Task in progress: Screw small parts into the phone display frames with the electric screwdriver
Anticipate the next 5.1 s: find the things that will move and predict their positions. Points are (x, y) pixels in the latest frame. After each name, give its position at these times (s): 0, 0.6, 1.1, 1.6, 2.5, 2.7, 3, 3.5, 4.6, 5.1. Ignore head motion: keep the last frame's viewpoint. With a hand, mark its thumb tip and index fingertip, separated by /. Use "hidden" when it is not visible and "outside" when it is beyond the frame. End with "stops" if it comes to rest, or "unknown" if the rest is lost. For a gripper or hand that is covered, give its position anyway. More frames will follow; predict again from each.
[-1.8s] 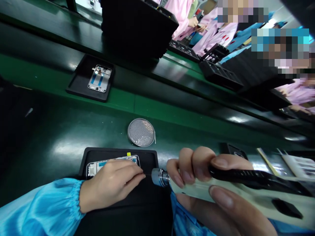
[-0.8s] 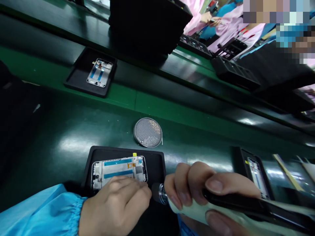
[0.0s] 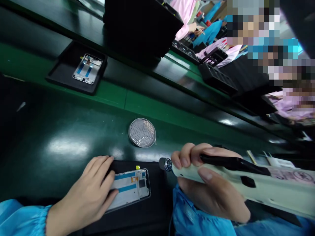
white electric screwdriver: (239, 180) (257, 174) (287, 181) (299, 184) (306, 183) (303, 184) (303, 183) (278, 177) outside outside
phone display frame with blue strips: (123, 189) (129, 191) stops
black rectangular tray: (125, 198) (132, 196) stops
left hand: (115, 189)/(116, 176) (125, 151)/(122, 127) (141, 176)/(135, 148) (145, 179)/(140, 155) (123, 167)/(129, 156) (116, 150)/(119, 144) (126, 153)/(128, 146) (85, 176)/(101, 155) (139, 176)/(146, 155) (131, 182)/(139, 160)
right hand: (202, 167)/(214, 154) (213, 161)/(234, 150) (222, 164)/(244, 154) (229, 164)/(248, 156) (231, 166)/(247, 155) (230, 166)/(247, 155) (229, 166)/(249, 156) (226, 162)/(241, 154) (248, 170)/(260, 160) (256, 168)/(265, 158)

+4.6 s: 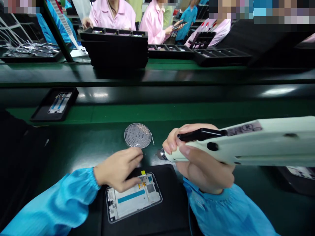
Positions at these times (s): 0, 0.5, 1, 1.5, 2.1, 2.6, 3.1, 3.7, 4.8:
white electric screwdriver: (231, 144) (249, 143) (275, 141) (271, 142) (212, 146) (133, 176) (130, 178) (130, 178) (142, 174)
left hand: (136, 180)/(142, 159) (133, 187)/(139, 165) (151, 184)/(156, 158) (155, 192)/(156, 165) (135, 216)/(135, 188) (137, 212)/(135, 192) (137, 210)/(136, 191) stops
right hand: (182, 145)/(188, 134) (188, 142)/(195, 130) (195, 138)/(200, 129) (192, 138)/(196, 128) (171, 148)/(177, 138) (128, 179)/(126, 167) (126, 177)/(125, 167) (126, 178)/(125, 170) (139, 167)/(135, 158)

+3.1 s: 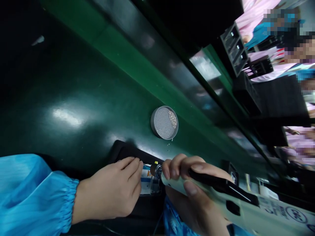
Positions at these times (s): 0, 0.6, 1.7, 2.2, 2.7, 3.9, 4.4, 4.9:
white electric screwdriver: (236, 205) (232, 203) (252, 206) hidden hidden (259, 219) (307, 221) (312, 190)
left hand: (140, 194)/(142, 175) (141, 192)/(143, 175) (139, 191)/(143, 176) (140, 189)/(143, 176) (138, 187)/(143, 176) (139, 189)/(142, 175) (144, 164)/(141, 169) (143, 162)/(142, 163)
right hand: (186, 180)/(199, 169) (182, 179)/(193, 171) (242, 189)/(236, 170) unknown

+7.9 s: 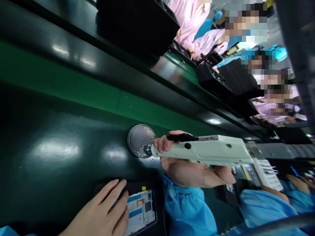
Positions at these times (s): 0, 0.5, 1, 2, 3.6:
white electric screwdriver: (203, 149) (192, 150) (194, 152) hidden outside
left hand: (128, 225)/(128, 209) (127, 229)/(129, 212) (130, 230)/(130, 211) outside/(131, 206) outside/(131, 205)
right hand: (230, 162)/(175, 132) (217, 160)/(169, 135) (220, 161)/(170, 134) unknown

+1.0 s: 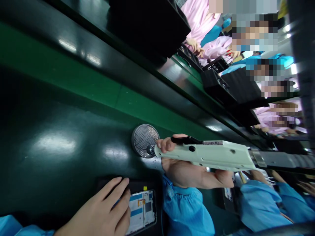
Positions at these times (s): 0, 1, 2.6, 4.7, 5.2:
white electric screwdriver: (206, 154) hidden outside hidden hidden
phone display frame with blue strips: (132, 214) (132, 214) (132, 214) outside outside
left hand: (129, 229)/(130, 209) outside/(132, 204) outside/(132, 203) outside outside

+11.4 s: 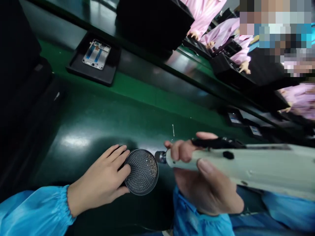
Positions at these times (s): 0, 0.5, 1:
white electric screwdriver: (239, 165) (177, 159) (177, 160)
left hand: (129, 187)/(128, 170) (131, 186)/(133, 170) (131, 185)/(134, 169)
right hand: (199, 157)/(205, 136) (158, 154)/(160, 143) (155, 153)/(158, 145)

